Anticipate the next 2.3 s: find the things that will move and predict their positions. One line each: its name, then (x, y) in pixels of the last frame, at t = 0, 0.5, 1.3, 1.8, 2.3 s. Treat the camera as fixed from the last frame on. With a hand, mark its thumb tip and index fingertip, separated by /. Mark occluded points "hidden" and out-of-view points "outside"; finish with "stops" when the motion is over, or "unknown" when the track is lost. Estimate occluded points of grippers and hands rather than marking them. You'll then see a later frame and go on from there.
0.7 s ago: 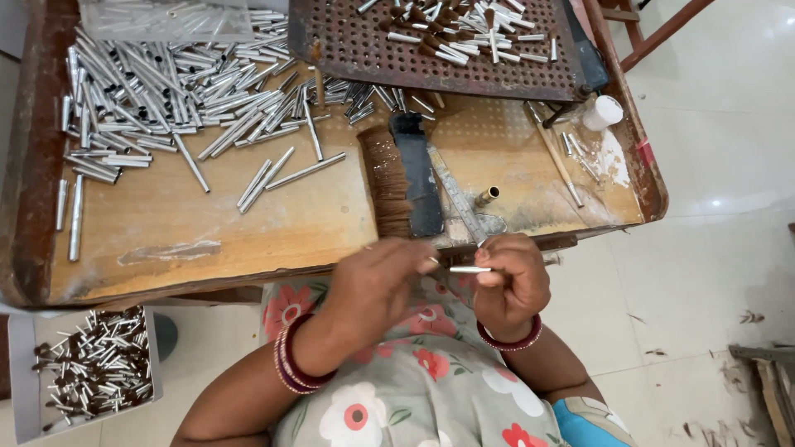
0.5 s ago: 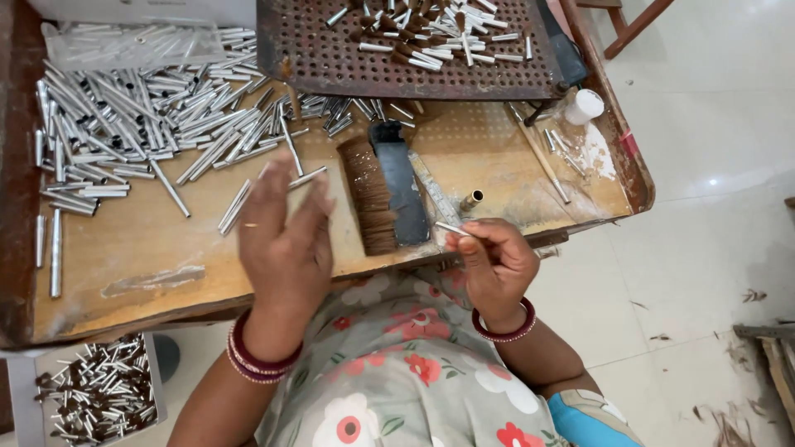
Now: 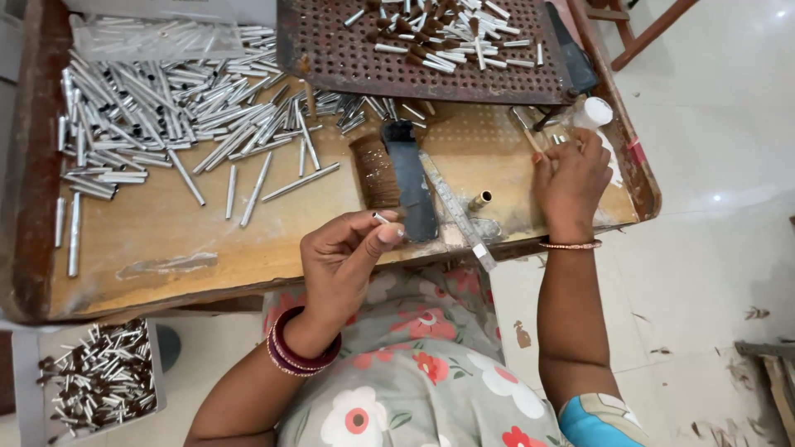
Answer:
small silver ferrule with brown bristles: (383, 221) (375, 227) (431, 270) (434, 281) (443, 276)
thin wooden stick: (537, 149) (427, 267) (489, 194) stops
left hand: (388, 231)/(390, 219) (373, 231)/(377, 219) (434, 282)/(431, 266) (408, 261)/(418, 269) (447, 294)/(446, 282)
right hand: (539, 160)/(550, 156) (457, 264)/(463, 257) (438, 286)/(444, 269) (441, 293)/(448, 279) (442, 304)/(455, 295)

